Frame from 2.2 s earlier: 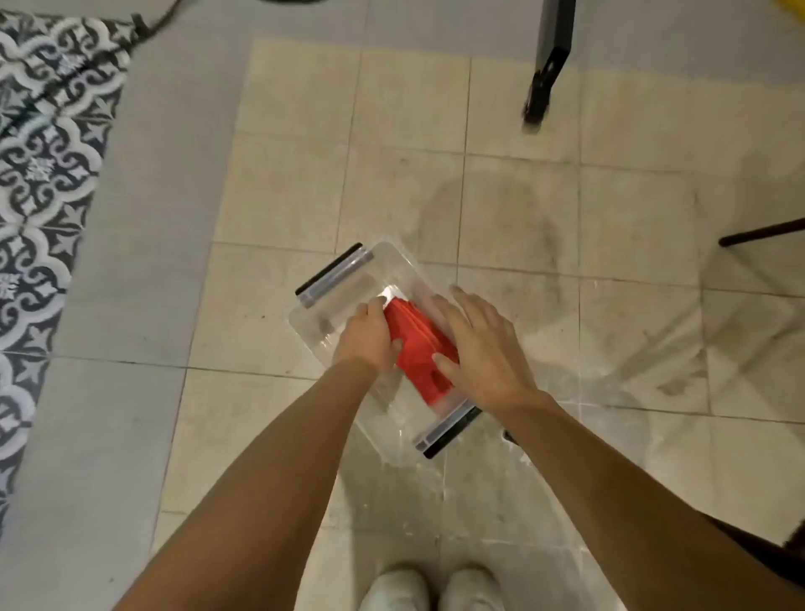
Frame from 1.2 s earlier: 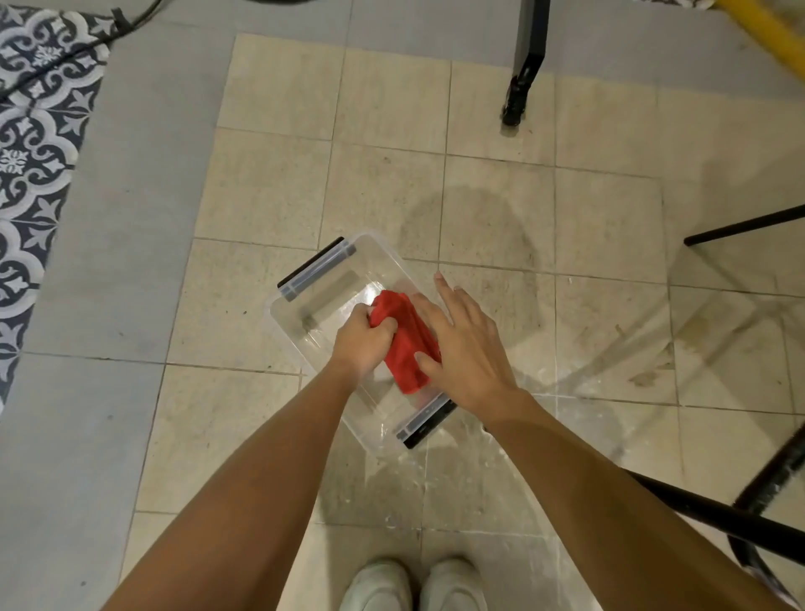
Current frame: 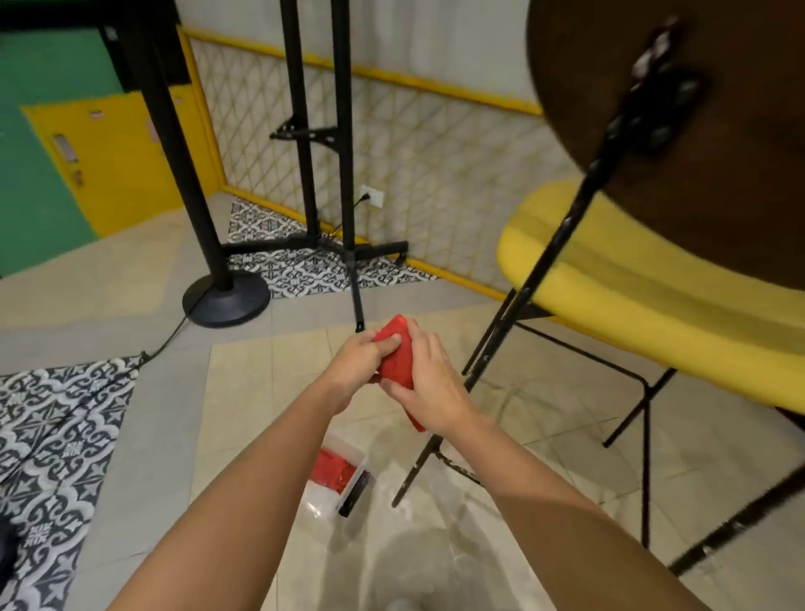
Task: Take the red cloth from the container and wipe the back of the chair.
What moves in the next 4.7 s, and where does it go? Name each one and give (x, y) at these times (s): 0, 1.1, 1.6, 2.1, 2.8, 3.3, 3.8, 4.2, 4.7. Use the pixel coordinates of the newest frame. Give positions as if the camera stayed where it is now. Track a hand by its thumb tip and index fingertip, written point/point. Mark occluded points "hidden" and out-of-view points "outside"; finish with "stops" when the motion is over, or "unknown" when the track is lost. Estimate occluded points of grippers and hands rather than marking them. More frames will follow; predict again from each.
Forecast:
red cloth: (399, 362) (707, 74) (683, 129) (702, 76) (658, 97) (631, 121) (626, 131) (663, 94) (656, 145)
left hand: (399, 336)/(407, 337) (614, 54)/(610, 86) (596, 25)/(585, 50) (589, 39)/(586, 63) (596, 39)/(619, 55) (584, 54)/(597, 66) (590, 38)/(595, 57) (596, 35)/(596, 51) (587, 50)/(592, 60)
right hand: (379, 377)/(407, 310) (642, 143)/(708, 22) (673, 176)/(665, 101) (686, 124)/(684, 69) (657, 146)/(653, 78) (616, 141)/(584, 95) (640, 152)/(599, 109) (677, 163)/(649, 100) (666, 199)/(636, 164)

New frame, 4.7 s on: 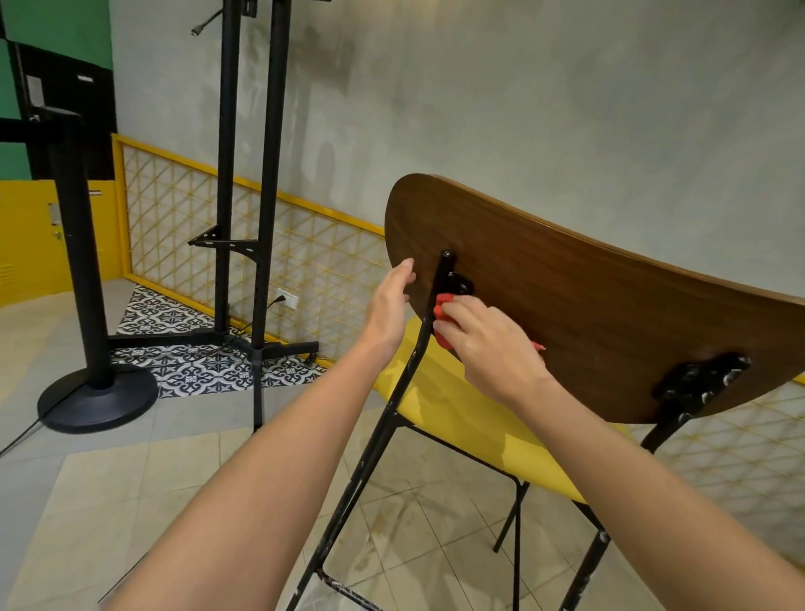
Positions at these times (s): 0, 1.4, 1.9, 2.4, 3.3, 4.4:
red cloth: (447, 320) (445, 298) (442, 306) (434, 322) (417, 310) (437, 274)
left hand: (405, 261)/(416, 261) (416, 268)/(423, 256) (410, 274)/(419, 265) (409, 278)/(418, 273) (406, 292)/(418, 293) (393, 268)/(411, 263)
right hand: (462, 350)/(442, 326) (458, 319)/(444, 296) (458, 339)/(441, 304) (450, 349)/(436, 324) (432, 340)/(417, 308) (451, 297)/(436, 270)

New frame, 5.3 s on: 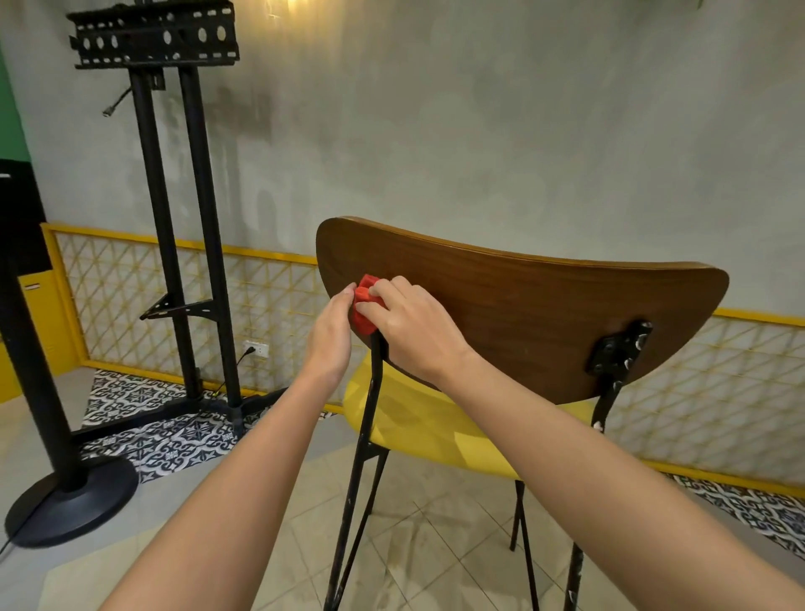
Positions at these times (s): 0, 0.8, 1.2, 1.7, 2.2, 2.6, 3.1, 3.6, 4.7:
red cloth: (366, 304) (371, 334) (373, 344) (373, 361) (372, 368) (373, 357) (363, 339) (364, 369) (363, 405)
left hand: (344, 287)/(361, 279) (351, 320)/(344, 304) (351, 327)/(350, 316) (354, 336)/(356, 325) (353, 338)/(375, 341) (359, 334)/(361, 328) (348, 337)/(371, 340) (338, 349)/(364, 346) (341, 366)/(368, 372)
right hand: (387, 334)/(367, 306) (388, 354)/(372, 339) (389, 356)/(376, 347) (388, 369)/(377, 366) (387, 385)/(376, 378) (388, 367)/(376, 364) (372, 360)/(363, 353) (384, 388)/(367, 368) (385, 426)/(365, 404)

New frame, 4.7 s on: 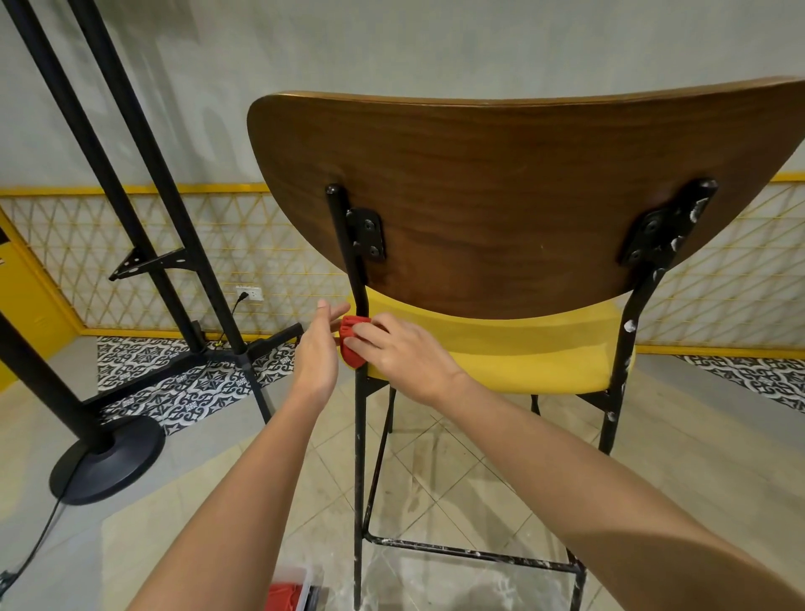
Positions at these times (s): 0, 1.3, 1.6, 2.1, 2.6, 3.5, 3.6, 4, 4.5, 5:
red cloth: (352, 340) (352, 299) (347, 325) (346, 365) (350, 382) (345, 370) (346, 380) (345, 369) (356, 424) (343, 419)
left hand: (318, 301)/(352, 302) (308, 285)/(349, 285) (315, 309)/(350, 311) (316, 329)/(348, 331) (313, 333)/(342, 334) (311, 340)/(347, 337) (312, 340)/(344, 337) (309, 359)/(334, 356) (365, 400)/(329, 396) (326, 375)/(336, 389)
right hand: (381, 360)/(354, 340) (382, 330)/(358, 291) (382, 345)/(354, 320) (374, 383)/(355, 369) (385, 400)/(359, 388) (370, 377)/(349, 371) (373, 397)/(352, 391) (377, 392)/(351, 373) (351, 435)/(324, 381) (387, 395)/(382, 353)

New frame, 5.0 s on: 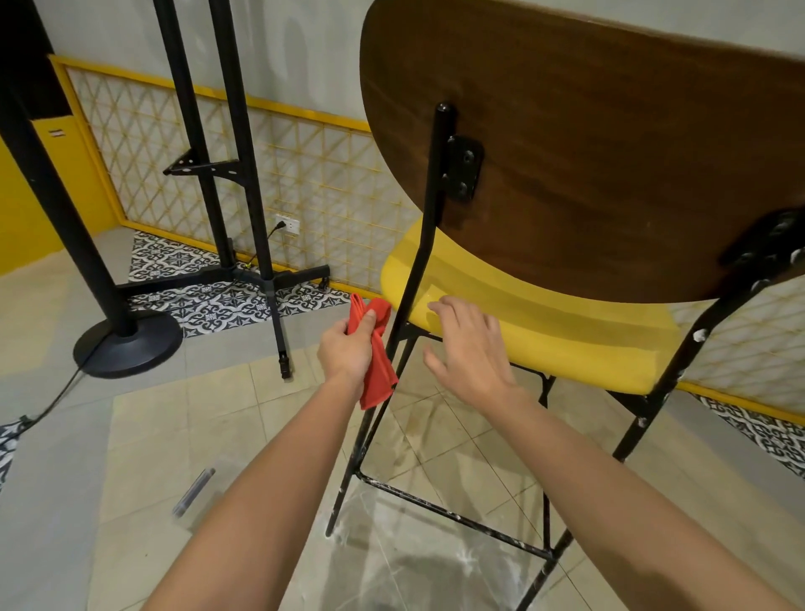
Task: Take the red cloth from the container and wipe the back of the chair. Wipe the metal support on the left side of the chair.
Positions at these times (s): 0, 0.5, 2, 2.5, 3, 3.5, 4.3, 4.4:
red cloth: (375, 354) (383, 355) (369, 402) (376, 384) (398, 331) (393, 332) (395, 324) (394, 323)
left hand: (369, 308)/(375, 325) (384, 318)/(372, 297) (371, 358)/(368, 352) (376, 346)/(369, 337) (417, 318)/(393, 311) stops
right hand: (426, 341)/(430, 300) (426, 372)/(428, 323) (411, 377)/(411, 336) (408, 378)/(404, 335) (431, 379)/(421, 337) (428, 381)/(419, 343) stops

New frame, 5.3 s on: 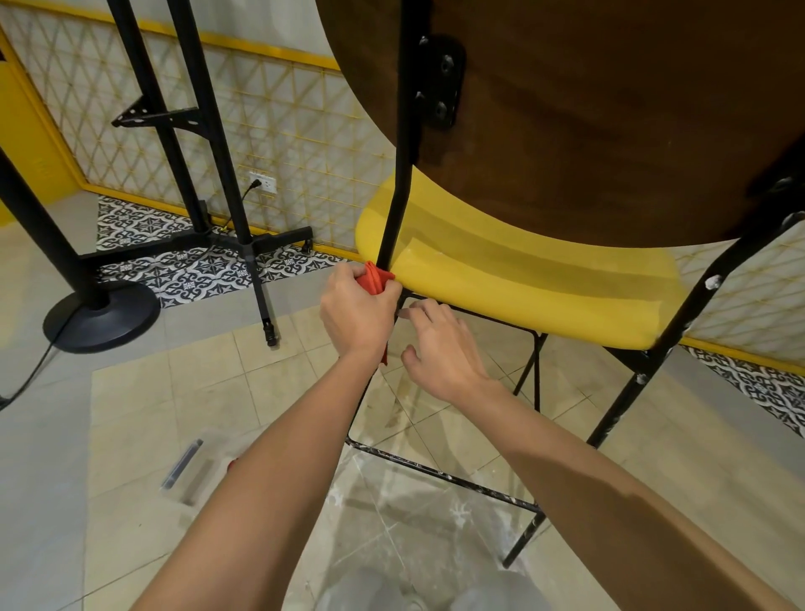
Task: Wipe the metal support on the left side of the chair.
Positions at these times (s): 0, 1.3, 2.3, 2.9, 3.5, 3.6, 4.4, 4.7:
red cloth: (374, 282) (363, 354) (362, 365) (350, 410) (390, 384) (386, 376) (366, 387) (361, 411)
left hand: (392, 277)/(368, 271) (352, 309)/(362, 306) (357, 339)/(351, 320) (353, 371)/(342, 366) (350, 356)/(357, 347) (340, 354)/(342, 343) (332, 356)/(330, 344) (330, 363)/(330, 351)
right hand: (410, 344)/(399, 306) (396, 357)/(385, 323) (385, 374)/(378, 339) (360, 380)/(361, 366) (383, 348)/(414, 332) (377, 343)/(404, 326) (358, 355)/(374, 354) (349, 379)/(360, 384)

